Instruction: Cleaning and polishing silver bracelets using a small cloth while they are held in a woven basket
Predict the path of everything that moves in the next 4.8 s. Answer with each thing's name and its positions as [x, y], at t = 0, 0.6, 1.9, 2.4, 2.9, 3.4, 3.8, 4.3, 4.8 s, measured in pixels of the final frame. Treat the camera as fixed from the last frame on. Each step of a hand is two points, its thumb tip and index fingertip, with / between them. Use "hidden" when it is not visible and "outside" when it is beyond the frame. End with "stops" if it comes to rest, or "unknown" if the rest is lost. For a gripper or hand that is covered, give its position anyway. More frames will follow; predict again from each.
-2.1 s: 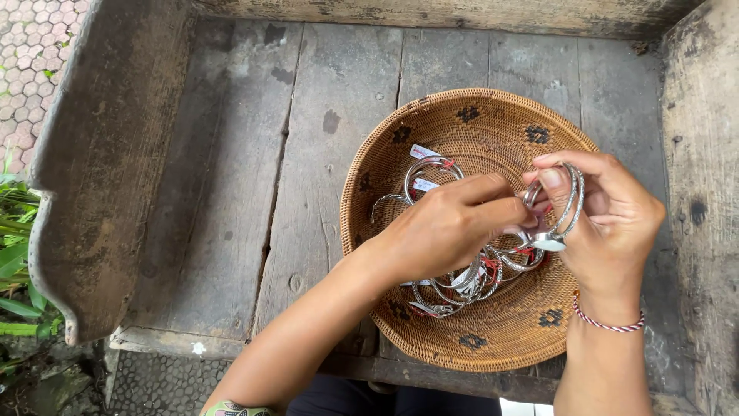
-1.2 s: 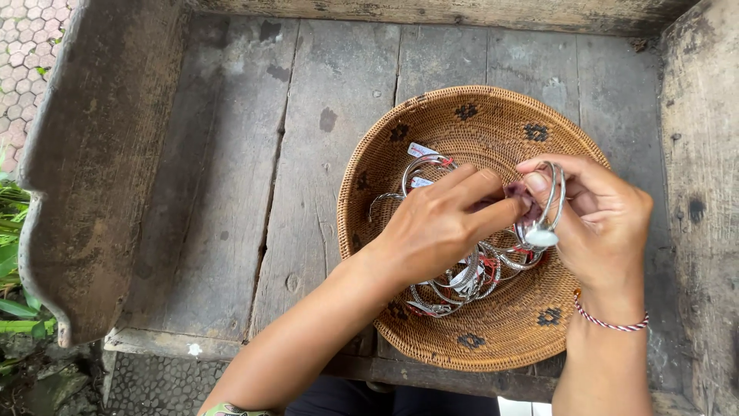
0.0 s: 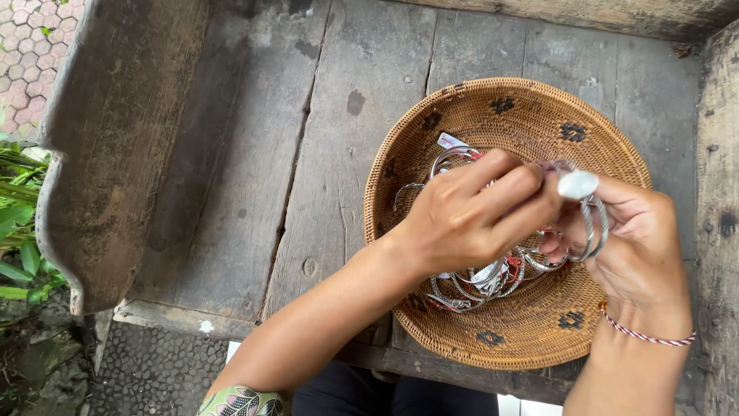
small purple polishing cloth: [552, 171] [540, 164] [566, 184] [557, 175] [548, 168] [548, 162] [547, 156] [582, 185] [580, 189]
double-band silver bracelet with oval stone: [583, 216] [572, 203] [586, 209] [552, 208] [569, 189] [576, 191] [564, 198] [591, 184] [595, 194]
left hand: [546, 194]/[552, 185] [538, 186]/[542, 178] [540, 193]/[562, 181] [557, 239]/[555, 198] [523, 193]/[535, 193] [529, 193]/[539, 185] [512, 184]/[543, 176] [539, 207]/[574, 193] [549, 205]/[570, 213]
right hand: [550, 228]/[550, 182] [549, 215]/[538, 170] [551, 207]/[557, 130] [574, 200]/[536, 186] [574, 227]/[572, 135] [583, 237]/[607, 127] [566, 243]/[568, 149] [583, 232]/[610, 140] [597, 247]/[611, 147]

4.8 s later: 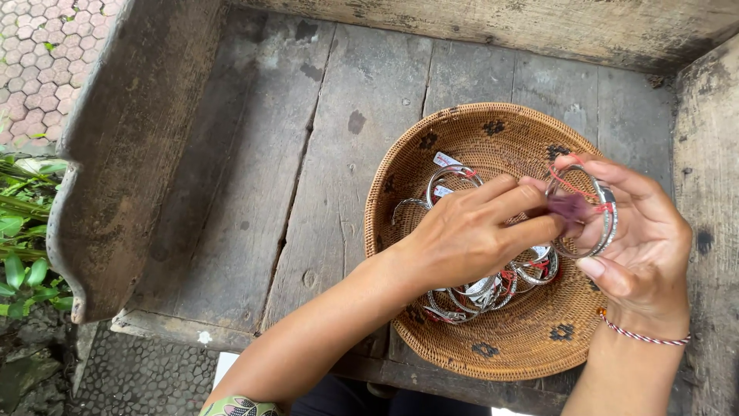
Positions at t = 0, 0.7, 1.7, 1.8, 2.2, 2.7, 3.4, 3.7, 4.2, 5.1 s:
small purple polishing cloth: [567, 207] [555, 207] [569, 216] [562, 214] [547, 186] [563, 218] [558, 222] [540, 233] [551, 210] [538, 184]
double-band silver bracelet with oval stone: [581, 211] [575, 216] [580, 218] [586, 219] [594, 211] [587, 220] [588, 213] [581, 204] [580, 198] [563, 202]
left hand: [539, 221]/[558, 228] [550, 223]/[539, 237] [553, 236]/[552, 241] [552, 225]/[544, 241] [540, 212]/[536, 192] [553, 254]/[556, 235] [552, 251]/[561, 228] [550, 241]/[563, 226] [541, 221]/[573, 193] [535, 200]/[551, 177]
right hand: [584, 260]/[594, 169] [576, 267]/[588, 183] [588, 269]/[591, 180] [596, 270]/[600, 178] [604, 263]/[618, 168] [600, 272]/[597, 179] [601, 263]/[600, 173] [592, 242]/[587, 160] [601, 218]/[576, 155] [599, 196]/[593, 207]

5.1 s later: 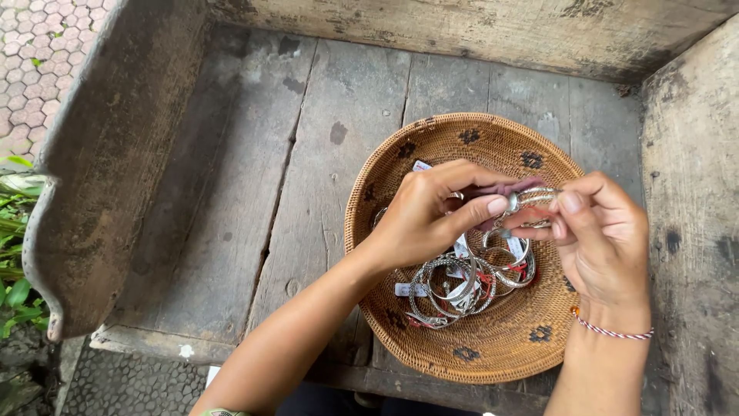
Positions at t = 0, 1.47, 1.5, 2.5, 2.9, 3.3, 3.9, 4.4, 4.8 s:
small purple polishing cloth: [506, 188] [486, 190] [485, 189] [528, 203] [520, 210] [531, 213] [514, 216] [501, 218] [496, 222]
double-band silver bracelet with oval stone: [532, 206] [508, 227] [506, 226] [545, 221] [545, 223] [559, 210] [535, 209] stops
left hand: [503, 204]/[518, 182] [489, 197]/[492, 189] [487, 197]/[491, 190] [498, 209]/[512, 205] [504, 213]/[501, 215] [508, 226]/[505, 224] [529, 254]/[522, 255] [517, 233]/[532, 219] [515, 236]/[532, 229]
right hand: [566, 199]/[563, 210] [542, 199]/[493, 180] [535, 193]/[491, 177] [610, 165]/[511, 187] [595, 169]/[522, 188] [618, 165]/[548, 174] [578, 178]/[517, 175] [569, 177]/[544, 174] [567, 181]/[537, 188]

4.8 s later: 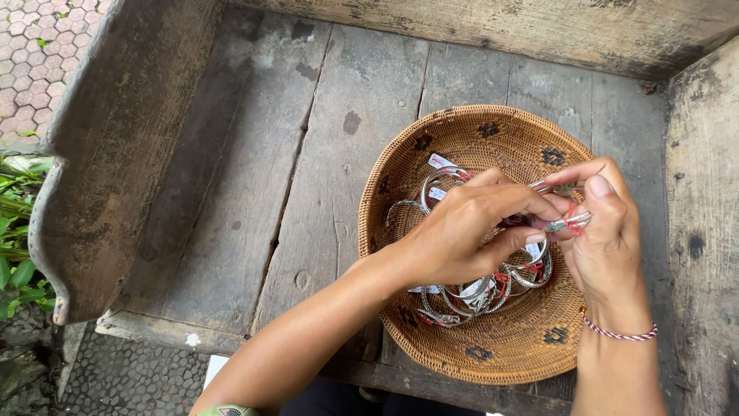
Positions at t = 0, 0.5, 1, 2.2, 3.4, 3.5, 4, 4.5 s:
small purple polishing cloth: [517, 218] [519, 192] [522, 162] [519, 160] hidden hidden hidden hidden
double-band silver bracelet with oval stone: [560, 206] [558, 204] [515, 200] [510, 203] [523, 196] [518, 198] [528, 191] hidden
smooth silver bracelet with flat ornament: [447, 190] [447, 190] hidden hidden [463, 196] [471, 191] [488, 176] [511, 194]
left hand: [537, 234]/[556, 227] [541, 228]/[549, 219] [514, 182]/[513, 168] [498, 178]/[512, 176] [456, 211]/[442, 219] [480, 193]/[459, 192] [489, 157]/[475, 174] [504, 175]/[501, 180]
right hand: [593, 177]/[559, 184] [600, 175]/[557, 179] [540, 198]/[522, 211] [535, 196]/[522, 214] [514, 202]/[515, 198] [512, 207]/[514, 202] [503, 206]/[527, 164] [531, 189]/[523, 160]

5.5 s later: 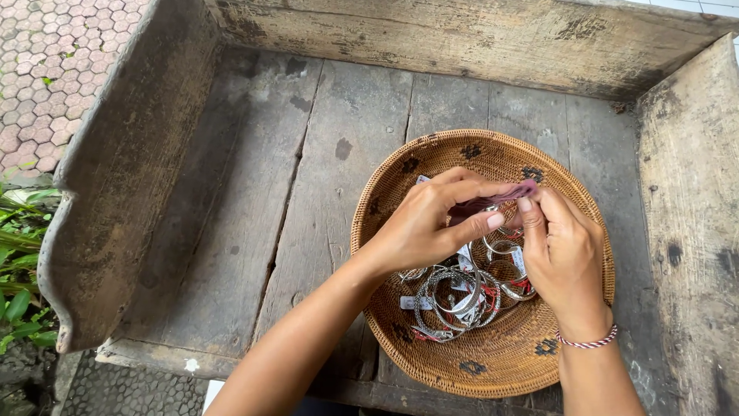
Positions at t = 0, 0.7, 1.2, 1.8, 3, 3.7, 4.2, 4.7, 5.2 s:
small purple polishing cloth: [494, 200] [489, 183] [515, 213] [527, 220] [517, 230] [505, 237] [510, 227] [509, 242] [493, 227]
smooth silver bracelet with flat ornament: [508, 215] [487, 213] [514, 220] [522, 217] [520, 222] [527, 221] [530, 219] [535, 217] [514, 190]
left hand: [505, 219]/[515, 186] [484, 193]/[482, 196] [474, 213]/[490, 217] [503, 233]/[523, 204] [493, 231]/[500, 232] [499, 232]/[517, 232] [499, 229]/[519, 227] [510, 238]/[517, 231] [496, 210]/[507, 190]
right hand: [531, 196]/[515, 205] [513, 214]/[503, 188] [529, 200]/[510, 206] [541, 191]/[528, 215] [538, 196]/[523, 202] [548, 193]/[535, 201] [555, 191]/[542, 199] [548, 188]/[530, 191] [516, 221]/[521, 187]

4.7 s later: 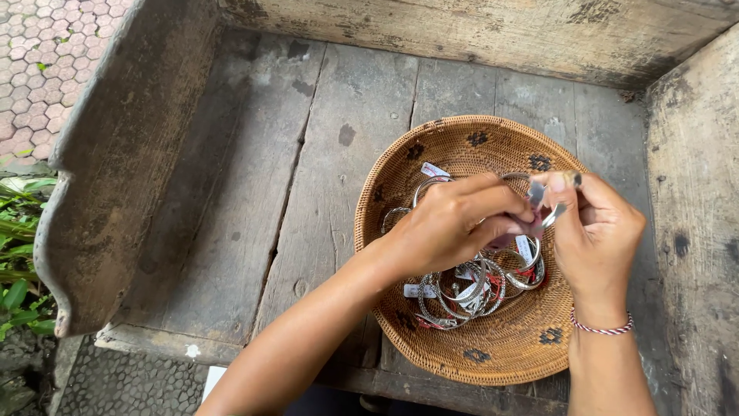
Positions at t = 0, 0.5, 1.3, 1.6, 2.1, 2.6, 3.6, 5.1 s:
small purple polishing cloth: [517, 229] [502, 213] [507, 173] [491, 171] [497, 169] [528, 207] [520, 207] hidden
smooth silver bracelet with flat ornament: [543, 205] [524, 176] [510, 190] [506, 185] [511, 184] [528, 208] [523, 214] [548, 213]
left hand: [519, 225]/[526, 218] [506, 196]/[517, 176] [483, 176]/[508, 156] [473, 168]/[491, 157] [482, 169]/[503, 150] [521, 206]/[525, 199] [507, 202]/[528, 180] [513, 236]/[536, 241]
right hand: [557, 175]/[539, 179] [524, 209]/[530, 173] [516, 206]/[505, 219] [517, 211]/[505, 220] [531, 208]/[514, 211] [555, 187]/[531, 196] [536, 185]/[512, 199] [559, 178]/[542, 165]

